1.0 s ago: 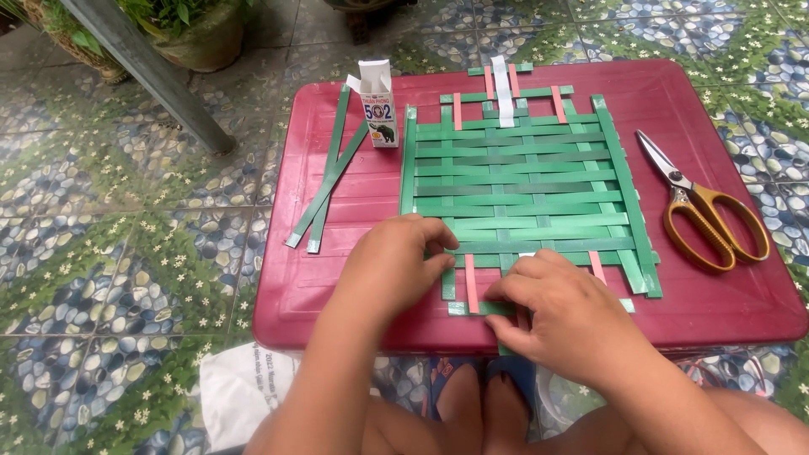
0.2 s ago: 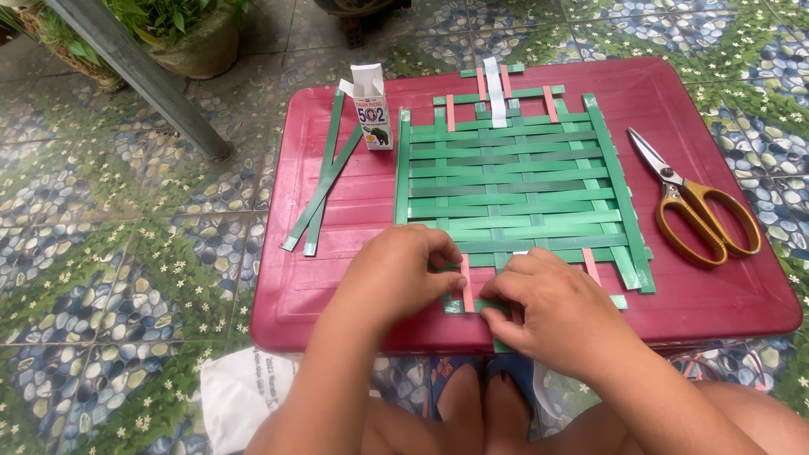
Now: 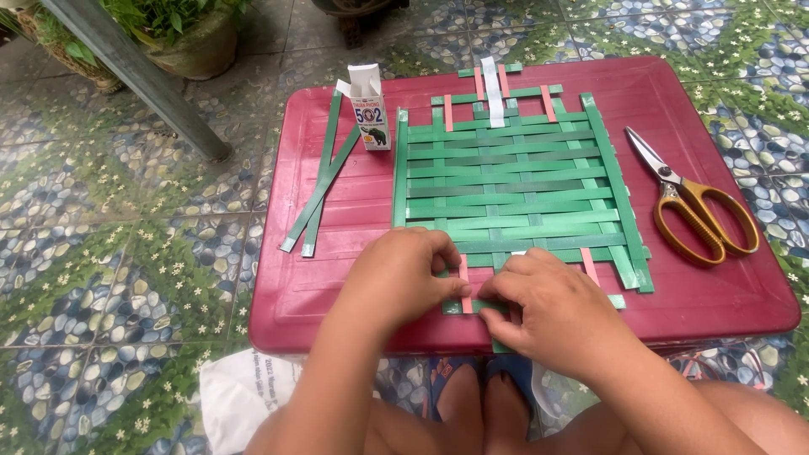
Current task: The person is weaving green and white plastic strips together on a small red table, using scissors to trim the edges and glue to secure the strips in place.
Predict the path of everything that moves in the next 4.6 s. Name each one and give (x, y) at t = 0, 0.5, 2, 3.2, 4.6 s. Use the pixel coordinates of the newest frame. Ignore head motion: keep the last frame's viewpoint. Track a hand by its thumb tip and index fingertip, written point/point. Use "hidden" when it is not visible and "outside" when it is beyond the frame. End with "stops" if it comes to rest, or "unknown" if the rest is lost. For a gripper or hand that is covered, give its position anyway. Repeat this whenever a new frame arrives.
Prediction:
left hand: (470, 292)/(455, 273) (463, 291)/(456, 269) (461, 290)/(455, 265) (455, 264)/(460, 263) (402, 182)/(383, 159)
right hand: (484, 311)/(488, 302) (486, 309)/(489, 305) (490, 310)/(494, 310) (468, 312)/(476, 292) (502, 272)/(497, 257)

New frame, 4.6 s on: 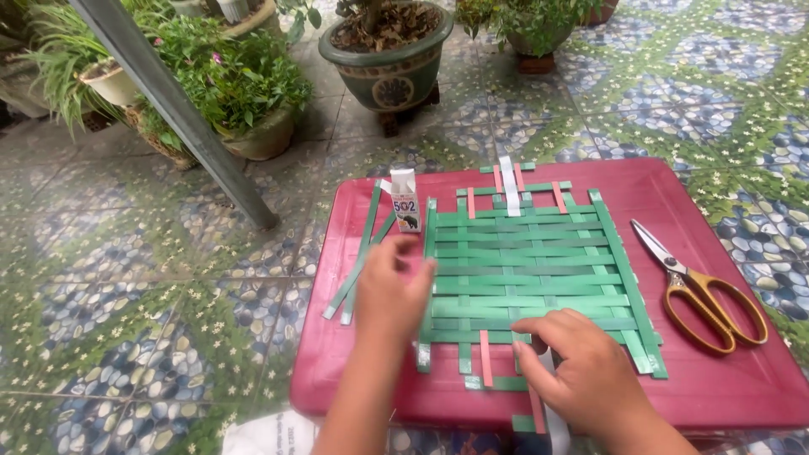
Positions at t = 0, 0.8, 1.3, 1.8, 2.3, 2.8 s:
white 502 glue carton: (406, 202) (504, 303) (512, 308) (504, 322) (500, 312) (422, 248)
small white glue bottle: hidden hidden hidden hidden (470, 286) (351, 269)
left hand: (431, 263)/(415, 243) (538, 317)/(492, 258) (501, 291)/(500, 299) (492, 306)/(493, 317) (449, 277)/(460, 284) (325, 258)/(337, 268)
right hand: (518, 348)/(514, 333) (492, 355)/(500, 328) (505, 342)/(506, 332) (502, 351)/(501, 323) (506, 344)/(505, 333) (409, 279)/(413, 255)

